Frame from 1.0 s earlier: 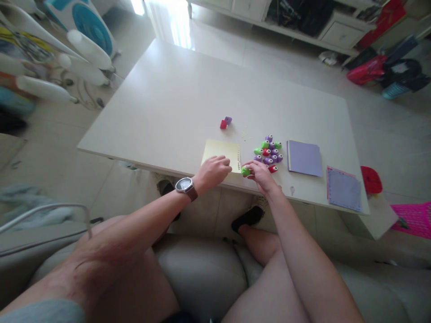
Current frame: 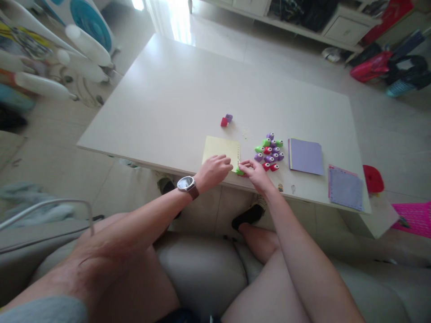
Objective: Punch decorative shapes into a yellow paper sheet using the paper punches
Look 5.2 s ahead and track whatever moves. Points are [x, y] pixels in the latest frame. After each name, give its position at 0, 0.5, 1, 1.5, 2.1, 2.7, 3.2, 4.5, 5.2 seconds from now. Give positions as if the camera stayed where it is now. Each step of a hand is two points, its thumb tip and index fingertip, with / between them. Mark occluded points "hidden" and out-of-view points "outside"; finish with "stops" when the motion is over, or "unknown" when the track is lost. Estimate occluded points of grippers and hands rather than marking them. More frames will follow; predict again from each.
green paper punch: [240, 171] [240, 169] [238, 170] [237, 170] [237, 170] [237, 171] [238, 170] [253, 166] [253, 171]
left hand: [228, 168]/[226, 174] [230, 174]/[229, 176] [227, 170]/[235, 164] stops
right hand: [236, 166]/[240, 167] [237, 167]/[237, 170] [238, 169]/[241, 169] [238, 169]/[240, 170] [238, 169]/[242, 167] [238, 169]/[243, 167] [238, 169]/[242, 169] [251, 164]/[250, 162] [253, 173]/[248, 171]

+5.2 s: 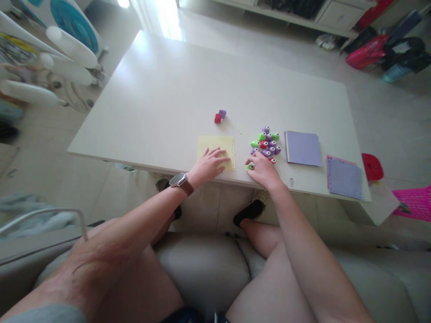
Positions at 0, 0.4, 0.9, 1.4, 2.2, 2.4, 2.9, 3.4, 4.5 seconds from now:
yellow paper sheet: [216, 152] [216, 152] [215, 152] [212, 155] [214, 158] [213, 159] [211, 161] stops
red paper punch: [218, 118] [218, 118] [218, 118] [218, 118] [218, 118] [218, 118] [218, 118] [218, 118] [218, 128]
left hand: [223, 167]/[231, 161] [223, 167]/[231, 161] [223, 168]/[229, 162] [219, 170]/[226, 166] [219, 175]/[224, 165] [220, 178]/[224, 169] [214, 176]/[221, 166] [222, 179]/[226, 173] [215, 178]/[219, 176]
right hand: [250, 169]/[245, 167] [249, 169]/[242, 165] [246, 167]/[242, 162] [239, 163]/[239, 149] [245, 150]/[245, 140] [244, 151]/[243, 143] [231, 155]/[230, 150] [228, 141]/[225, 127] [222, 134]/[222, 124]

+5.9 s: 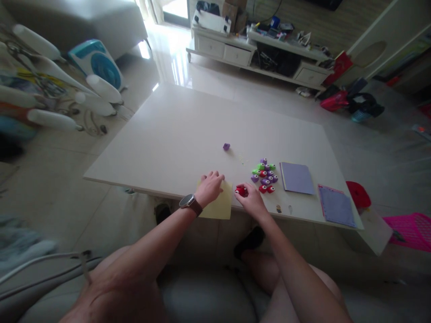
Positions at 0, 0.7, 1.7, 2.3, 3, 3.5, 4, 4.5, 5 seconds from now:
left hand: [221, 189]/[223, 181] [218, 197]/[221, 189] [218, 198]/[221, 192] [218, 197]/[222, 192] [221, 193]/[224, 192] [224, 191]/[224, 194] [226, 190]/[226, 194] [227, 191]/[229, 185] [225, 208]/[230, 198]

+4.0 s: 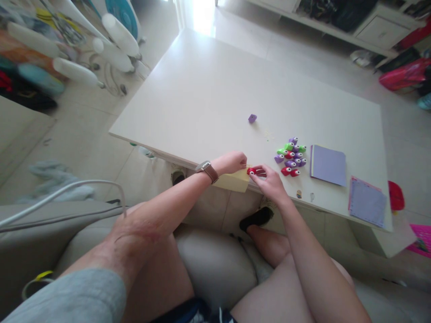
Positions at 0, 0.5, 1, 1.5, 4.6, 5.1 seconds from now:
yellow paper sheet: [232, 179] [233, 182] [230, 180] [221, 226] hidden hidden
left hand: [245, 167]/[243, 170] [245, 168]/[248, 161] [242, 183]/[248, 175] [236, 176]/[239, 176] unknown

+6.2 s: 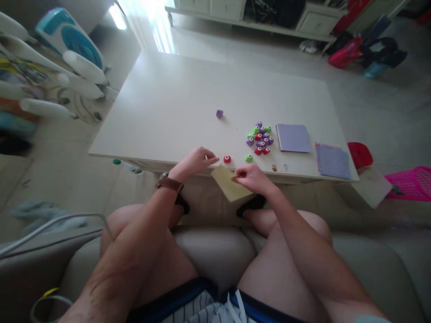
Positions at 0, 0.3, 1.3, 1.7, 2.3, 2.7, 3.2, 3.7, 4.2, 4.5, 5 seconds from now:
yellow paper sheet: [230, 183] [226, 179] [237, 187] [225, 186] [233, 185] [238, 183] [231, 181] [228, 183] [235, 181] [239, 180] [228, 174]
left hand: [221, 160]/[217, 165] [209, 156]/[211, 154] [203, 151]/[207, 155] [201, 152]/[208, 152] [208, 163]/[213, 163] [221, 165]/[220, 165] [218, 167]/[211, 168] [217, 172]/[211, 172] [227, 170]/[226, 173] [224, 166]/[225, 165] [202, 156]/[207, 153]
right hand: [233, 180]/[238, 183] [228, 187]/[234, 189] [233, 180]/[234, 182] [232, 182]/[231, 184] [234, 173]/[239, 173] [244, 167]/[248, 164] [239, 160]/[244, 165] [234, 162]/[234, 164] unknown

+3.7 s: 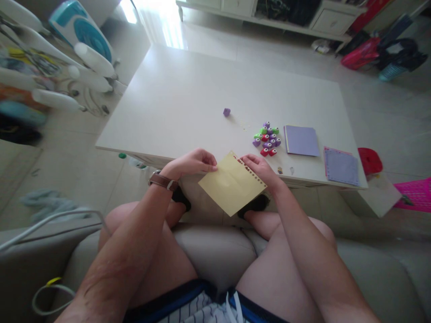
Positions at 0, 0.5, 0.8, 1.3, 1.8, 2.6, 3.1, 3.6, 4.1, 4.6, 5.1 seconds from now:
yellow paper sheet: [232, 183] [239, 182] [243, 181] [233, 174] [227, 155] [208, 150] [206, 142] [215, 147] [214, 148] [214, 152] [214, 157]
left hand: [221, 171]/[215, 172] [232, 170]/[230, 173] [229, 166]/[230, 165] [207, 154]/[212, 152] [218, 152]/[216, 144] [197, 152]/[191, 147] [198, 145]/[192, 141] [215, 158]/[214, 156] [216, 172]/[226, 162] [222, 160]/[223, 164] [224, 167]/[224, 172]

